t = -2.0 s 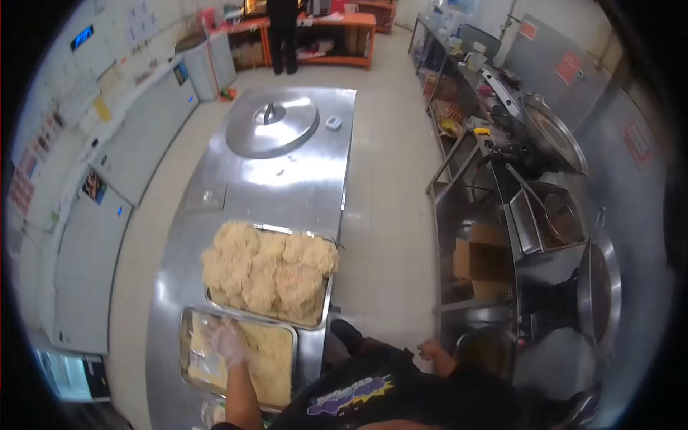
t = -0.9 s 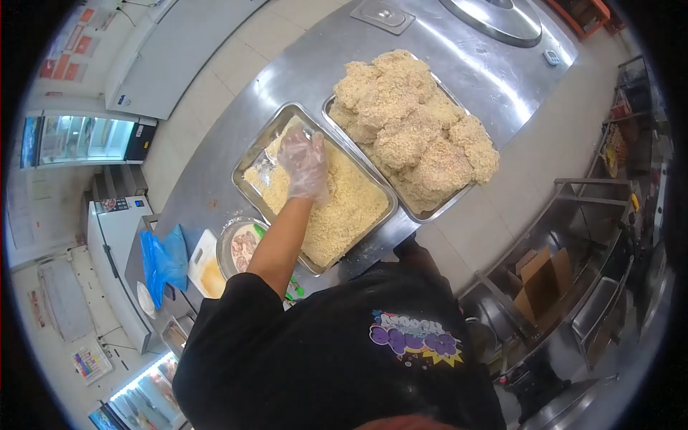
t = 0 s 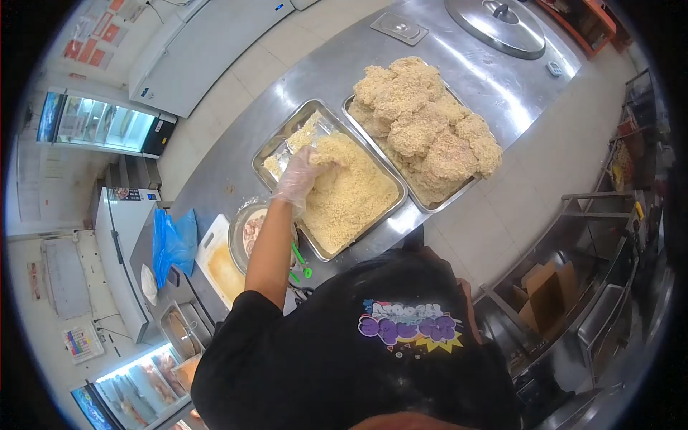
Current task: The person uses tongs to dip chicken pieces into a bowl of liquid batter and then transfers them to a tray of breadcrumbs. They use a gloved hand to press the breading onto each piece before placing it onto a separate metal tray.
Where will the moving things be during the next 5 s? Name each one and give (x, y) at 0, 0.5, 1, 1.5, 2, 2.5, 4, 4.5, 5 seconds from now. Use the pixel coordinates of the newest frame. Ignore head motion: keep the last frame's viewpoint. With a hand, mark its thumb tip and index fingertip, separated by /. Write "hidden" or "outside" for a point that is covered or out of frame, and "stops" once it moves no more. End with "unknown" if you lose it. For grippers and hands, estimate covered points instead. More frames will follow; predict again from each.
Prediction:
green kitchen tongs: (296, 255) (296, 255) (296, 255) (296, 255) (296, 255) (296, 255) (256, 238) (269, 225) (297, 174)
chicken piece: (331, 155) (330, 171) (330, 171) (331, 177) (333, 173) (332, 166) stops
left hand: (335, 167)/(325, 155) (333, 187)/(327, 175) (339, 186)/(336, 172) (346, 190)/(349, 176) (315, 166)/(315, 164) (284, 159)/(278, 156) (229, 314)/(228, 315) (228, 312)/(226, 314) (231, 303)/(228, 303)
right hand: (450, 278)/(451, 281) (450, 286)/(450, 289) (447, 290)/(447, 292) (445, 293)/(447, 293) (451, 282)/(450, 287) (443, 267)/(449, 270) (285, 220)/(287, 214) (292, 224)/(291, 216) (322, 181)/(317, 170)

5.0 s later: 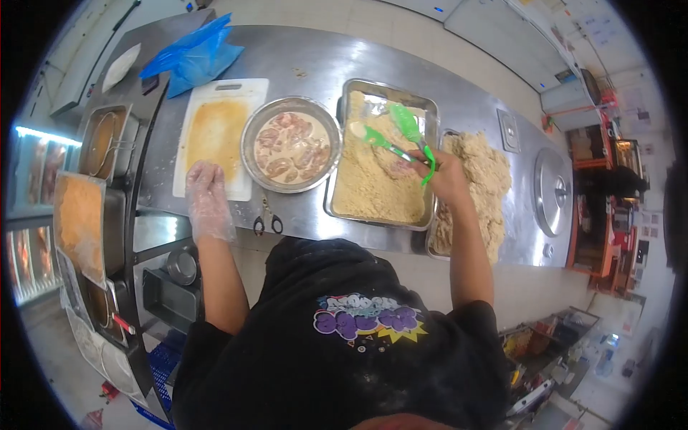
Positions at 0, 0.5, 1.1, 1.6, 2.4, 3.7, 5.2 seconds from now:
green kitchen tongs: (402, 141) (421, 163) (410, 154) (421, 154) (331, 170) stops
left hand: (209, 168)/(202, 164) (215, 163)/(210, 159) (219, 162)/(212, 159) (216, 162)/(209, 159) (307, 117)/(305, 113) (397, 160)/(400, 152) (407, 197)/(415, 176)
right hand: (414, 167)/(414, 155) (449, 183)/(450, 181) (445, 179)/(445, 180) (448, 179)/(449, 179) (377, 189)/(380, 170) (362, 320)/(360, 319) (352, 316)/(353, 317)

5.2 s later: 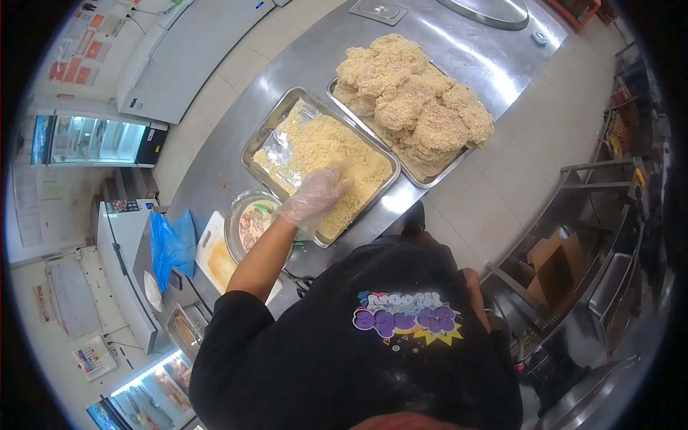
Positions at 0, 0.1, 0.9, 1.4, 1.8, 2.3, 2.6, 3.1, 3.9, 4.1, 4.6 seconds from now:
chicken piece: (326, 150) (326, 150) (326, 150) (314, 154) (339, 158) (339, 158) (339, 158) (328, 148) (314, 126) (374, 78) (425, 55)
left hand: (346, 179)/(338, 156) (343, 160)/(334, 146) (322, 141)/(306, 130) (310, 151)/(302, 148) (353, 178)/(320, 163) (331, 164)/(319, 153) (348, 168)/(343, 165) (332, 155)/(324, 148) (306, 125)/(306, 114) (358, 81)/(358, 70) (430, 61)/(424, 50)
right hand: (455, 274)/(458, 272) (456, 271)/(457, 271) (459, 273)/(458, 273) (462, 265)/(463, 262) (458, 258)/(457, 262) (457, 262)/(455, 264) (457, 260)/(457, 261) (457, 276)/(459, 270) (454, 260)/(454, 261) (452, 264)/(452, 260) (453, 275)/(454, 271)

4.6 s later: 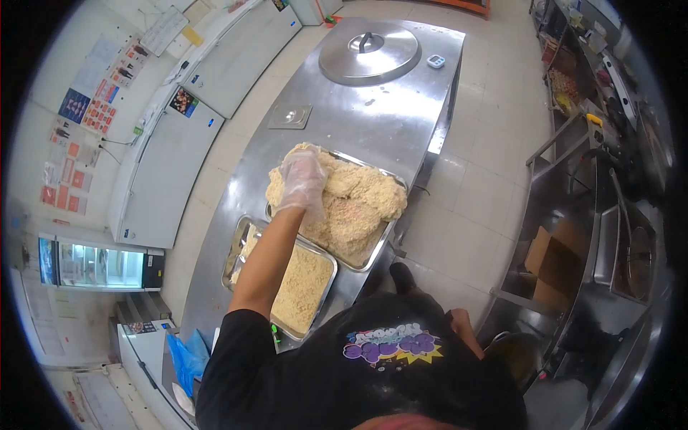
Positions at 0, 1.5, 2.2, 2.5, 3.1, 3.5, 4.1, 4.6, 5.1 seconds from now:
green kitchen tongs: (275, 333) (255, 340) (247, 355) (240, 351) (242, 340) (238, 339) (242, 344) (229, 333) (289, 317)
chicken piece: hidden (254, 341) (254, 341) (254, 341) (254, 341) (244, 344) (253, 342) (249, 324) (305, 286)
left hand: (322, 164)/(315, 157) (258, 390)/(254, 388) (259, 390)/(254, 388) (257, 390)/(254, 388) (261, 386)/(255, 386) (252, 389)/(254, 388) (254, 389)/(254, 387) (258, 388)/(252, 387) (260, 387)/(253, 387)
right hand: (445, 322)/(445, 318) (261, 349)/(250, 330) (245, 357)/(245, 353) (239, 357)/(237, 350) (246, 351)/(243, 340) (239, 346)/(238, 339) (245, 352)/(241, 346) (231, 343)/(224, 336) (294, 327)/(282, 313)

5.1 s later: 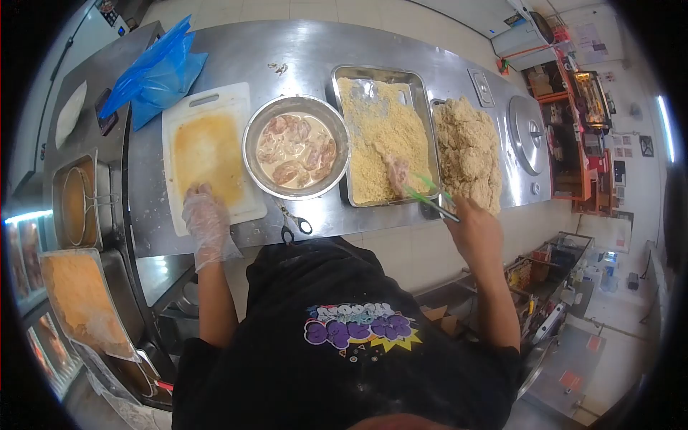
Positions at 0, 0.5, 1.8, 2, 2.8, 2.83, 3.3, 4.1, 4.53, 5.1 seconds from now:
green kitchen tongs: (432, 200) (323, 165) (401, 168) stops
chicken piece: (399, 175) (396, 179) (396, 179) (396, 179) (406, 159) (408, 158) (408, 143) stops
left hand: (218, 198)/(207, 189) (211, 193)/(201, 184) (435, 160)/(438, 137) (418, 163)/(422, 138) (426, 145)/(415, 145) (428, 142)/(416, 143) (432, 189)/(445, 180) (403, 164)/(408, 166) (425, 134)/(416, 130) (374, 171)/(377, 130)
right hand: (449, 218)/(456, 199) (320, 189)/(349, 162) (404, 301)/(403, 303) (410, 278)/(407, 279) (401, 284)/(400, 282) (400, 284)/(400, 282) (387, 294)/(391, 289) (384, 293)/(385, 285) (389, 289)/(390, 284) (389, 283)/(389, 280)

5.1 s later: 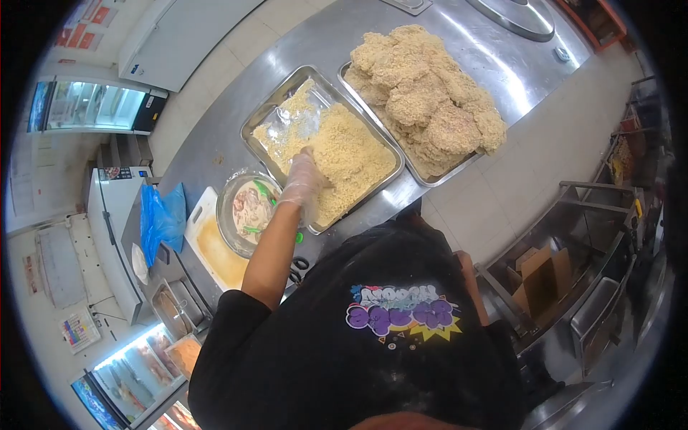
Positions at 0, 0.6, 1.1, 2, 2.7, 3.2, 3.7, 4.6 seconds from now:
chicken piece: (333, 140) (333, 140) (333, 140) (333, 140) (333, 140) (333, 140) (322, 151) (326, 142)
left hand: (328, 185)/(309, 147) (344, 156)/(344, 156) (351, 138)/(342, 127) (355, 153)/(348, 145) (334, 113)/(313, 96) (349, 124)/(334, 109) (324, 162)/(314, 147) (297, 118)/(300, 109)
right hand: (450, 260)/(450, 256) (447, 266)/(449, 260) (446, 265)/(449, 262) (446, 273)/(449, 265) (454, 286)/(459, 281) (461, 260)/(460, 261) (453, 253)/(454, 255) (449, 256)/(450, 258)

